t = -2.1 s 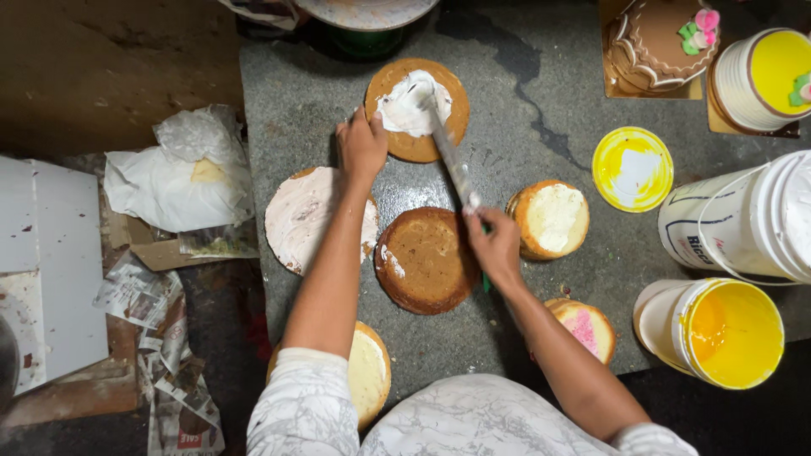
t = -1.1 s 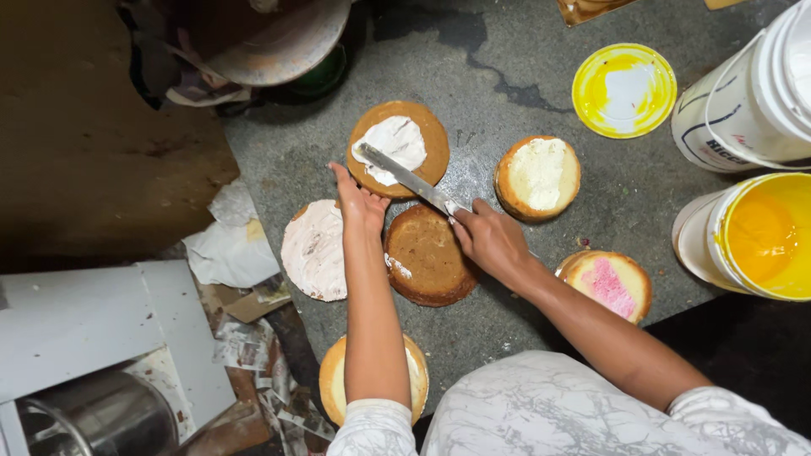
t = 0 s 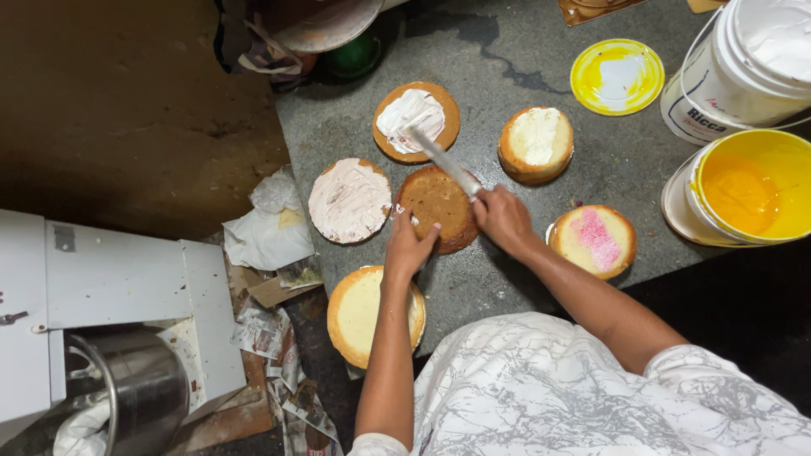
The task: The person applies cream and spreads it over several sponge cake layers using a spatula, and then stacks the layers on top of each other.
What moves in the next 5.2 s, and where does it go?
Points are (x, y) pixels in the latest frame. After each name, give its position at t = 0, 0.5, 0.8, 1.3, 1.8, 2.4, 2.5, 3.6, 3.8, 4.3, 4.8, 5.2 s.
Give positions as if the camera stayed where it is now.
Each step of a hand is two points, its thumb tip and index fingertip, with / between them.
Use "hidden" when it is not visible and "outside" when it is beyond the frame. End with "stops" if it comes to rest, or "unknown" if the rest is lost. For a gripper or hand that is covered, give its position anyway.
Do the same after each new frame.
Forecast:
green-handled metal spatula: (464, 180) (468, 166) (479, 167) (468, 164) (465, 159) (464, 149) (452, 162) (453, 183) (481, 161) (451, 182) (437, 186) (459, 134)
left hand: (437, 225)/(407, 207) (442, 232)/(412, 212) (446, 234)/(415, 213) (449, 235)/(418, 212) stops
right hand: (477, 203)/(478, 198) (480, 193)/(483, 190) (484, 190)/(487, 190) (476, 179)/(482, 173) (477, 188)/(481, 181) (473, 169)/(481, 166) (467, 178)/(472, 175) (468, 204)/(471, 197) (485, 185)/(488, 182) (472, 199)/(474, 193) (464, 203)/(467, 198) (463, 159)/(465, 152)

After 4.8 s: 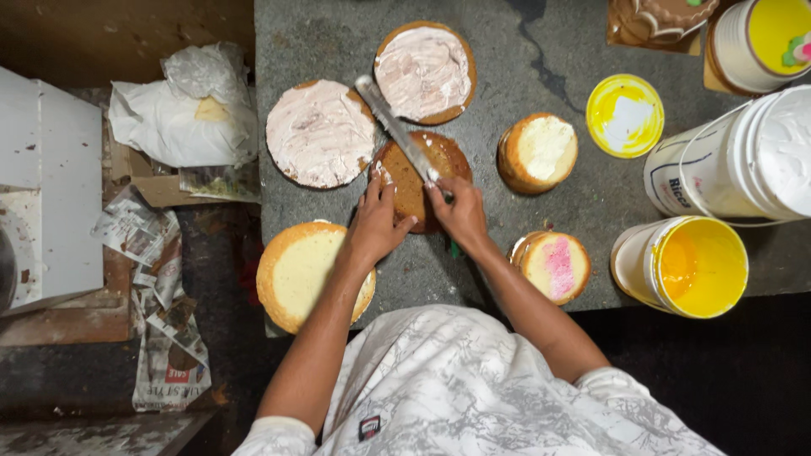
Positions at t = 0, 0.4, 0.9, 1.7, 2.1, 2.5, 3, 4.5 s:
green-handled metal spatula: (414, 157) (457, 110) (463, 123) (472, 150) (465, 177) (480, 199) (483, 196) (434, 133)
left hand: (413, 222)/(390, 183) (412, 219)/(389, 181) (412, 218)/(390, 179) (410, 220)/(389, 179) (413, 221)/(391, 180) (414, 208)/(390, 177) (405, 186)/(374, 174) (329, 116)/(319, 105)
right hand: (437, 185)/(440, 181) (452, 139)/(456, 132) (467, 144)/(474, 138) (468, 178)/(473, 171) (467, 207)/(471, 201) (486, 230)/(489, 222) (488, 228)/(483, 233) (446, 169)/(455, 161)

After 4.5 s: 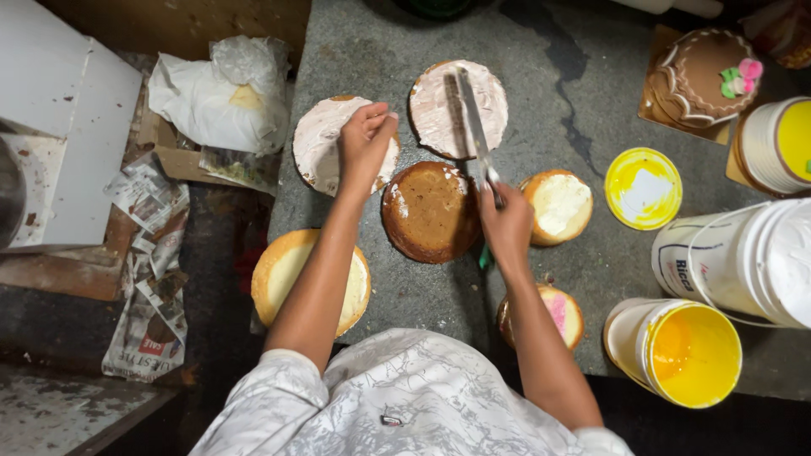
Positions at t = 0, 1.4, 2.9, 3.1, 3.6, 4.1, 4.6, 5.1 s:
green-handled metal spatula: (483, 155) (576, 221) (661, 220) (673, 219) (665, 208) (671, 207) (657, 254) (646, 295)
sponge layer with pale pink cream: (340, 144) (367, 134) (471, 107) (465, 103) (464, 111) stops
plain dark brown sponge layer: (432, 212) (432, 212) (432, 212) (432, 212) (432, 212) (432, 212) (446, 219) (447, 223)
left hand: (389, 118)/(381, 106) (283, 105)/(354, 107) (393, 54)/(458, 79) (393, 42)/(452, 71) (399, 26)/(435, 51) (423, 144)/(396, 130) (429, 195)/(417, 184) (432, 197)/(429, 175)
right hand: (487, 190)/(496, 185) (546, 256)/(553, 241) (567, 265)/(570, 254) (574, 268)/(577, 258) (576, 268)/(579, 257) (591, 269)/(599, 256) (597, 277)/(609, 260) (600, 302)/(611, 286)

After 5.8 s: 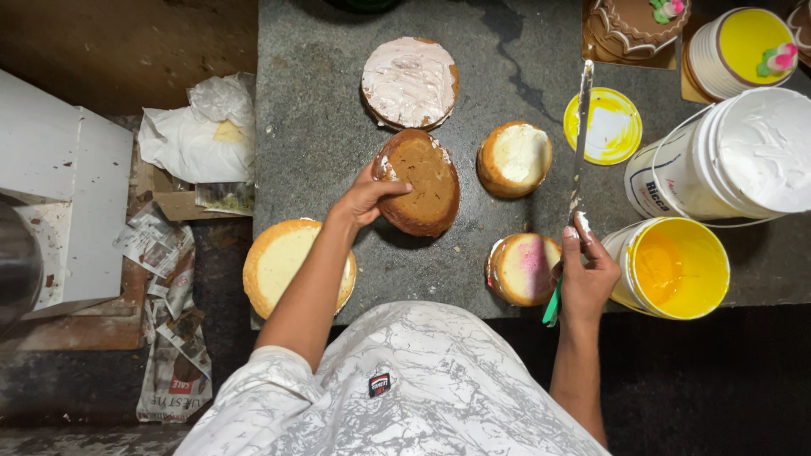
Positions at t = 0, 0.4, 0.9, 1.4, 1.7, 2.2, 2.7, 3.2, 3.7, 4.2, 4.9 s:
green-handled metal spatula: (577, 187) (518, 187) (486, 192) (450, 206) stops
plain dark brown sponge layer: (416, 182) (382, 182) (384, 197) (402, 210) (421, 201) (409, 211) (415, 205) (409, 203) (402, 139) (408, 75) (408, 85)
left hand: (408, 187)/(402, 152) (369, 189)/(392, 136) (375, 203)/(418, 162) (386, 210)/(436, 180) (399, 182)/(419, 160) (385, 214)/(385, 182) (386, 215)/(387, 167) (383, 228)/(387, 164) (378, 143)/(379, 104) (391, 69)/(386, 46) (397, 90)/(373, 60)
right hand: (566, 233)/(574, 216) (508, 230)/(526, 203) (475, 224)/(482, 203) (463, 221)/(465, 190) (456, 213)/(453, 188) (445, 220)/(442, 200) (461, 219)/(458, 193) (445, 232)/(454, 184) (435, 164)/(448, 134) (439, 99)/(448, 88) (437, 131)/(460, 108)

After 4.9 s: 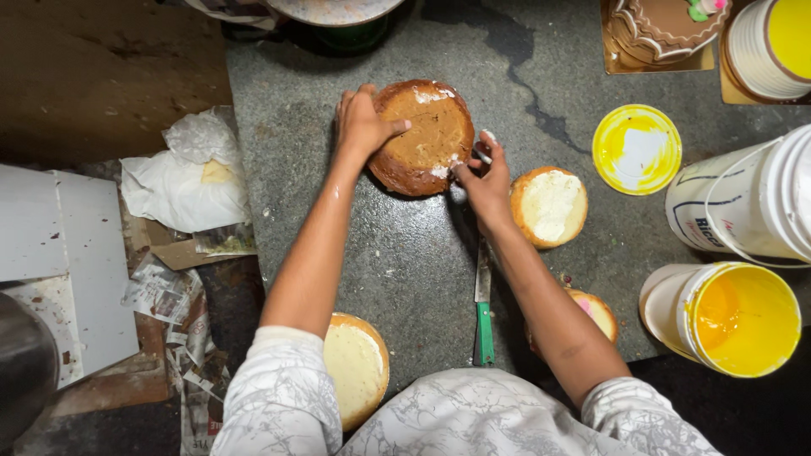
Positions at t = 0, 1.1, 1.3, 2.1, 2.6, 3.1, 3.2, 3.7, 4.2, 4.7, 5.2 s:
plain dark brown sponge layer: (421, 136) (401, 121) (404, 147) (408, 131) (408, 134) (409, 137) (408, 137) (405, 137) (415, 111) (415, 127) (408, 129)
left hand: (404, 121)/(371, 85) (332, 147)/(355, 79) (373, 151)/(370, 117) (400, 96)/(381, 69) (401, 111)/(384, 83) (370, 117)/(357, 115) (372, 116)/(366, 119) (399, 117)/(393, 114) (407, 106)/(406, 69) (396, 115)/(384, 88) (369, 103)/(346, 79)
right hand: (455, 166)/(479, 133) (438, 117)/(435, 78) (433, 117)/(435, 103) (448, 157)/(466, 125) (440, 169)/(455, 137) (444, 161)/(460, 130) (444, 161)/(459, 129) (444, 168)/(458, 132) (470, 124)/(477, 93) (452, 115)/(455, 87) (449, 137)/(456, 105)

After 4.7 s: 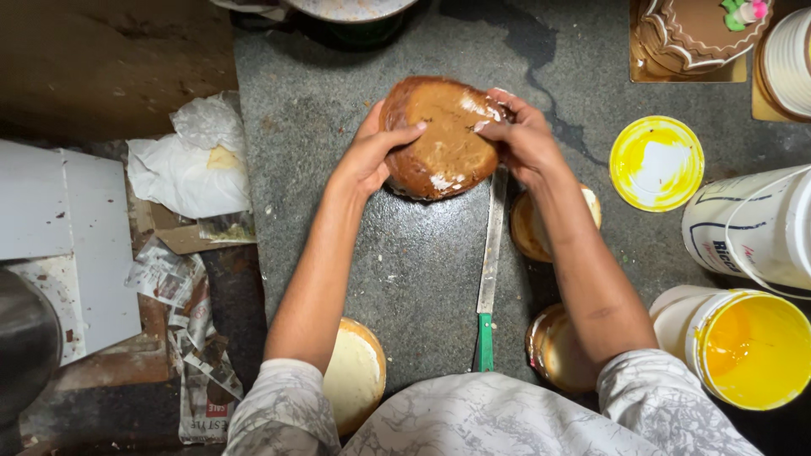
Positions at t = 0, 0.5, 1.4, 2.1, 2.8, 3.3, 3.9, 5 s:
left hand: (421, 127)/(409, 93) (392, 110)/(368, 82) (466, 123)/(456, 83) (464, 161)/(447, 109) (473, 180)/(447, 125) (470, 132)/(460, 86) (477, 169)/(446, 111) (405, 160)/(380, 133)
right hand: (481, 125)/(486, 92) (475, 147)/(486, 111) (501, 209)/(515, 175) (562, 312)/(580, 278) (567, 286)/(585, 253) (575, 269)/(590, 239) (585, 282)/(606, 249) (607, 356)/(637, 320)

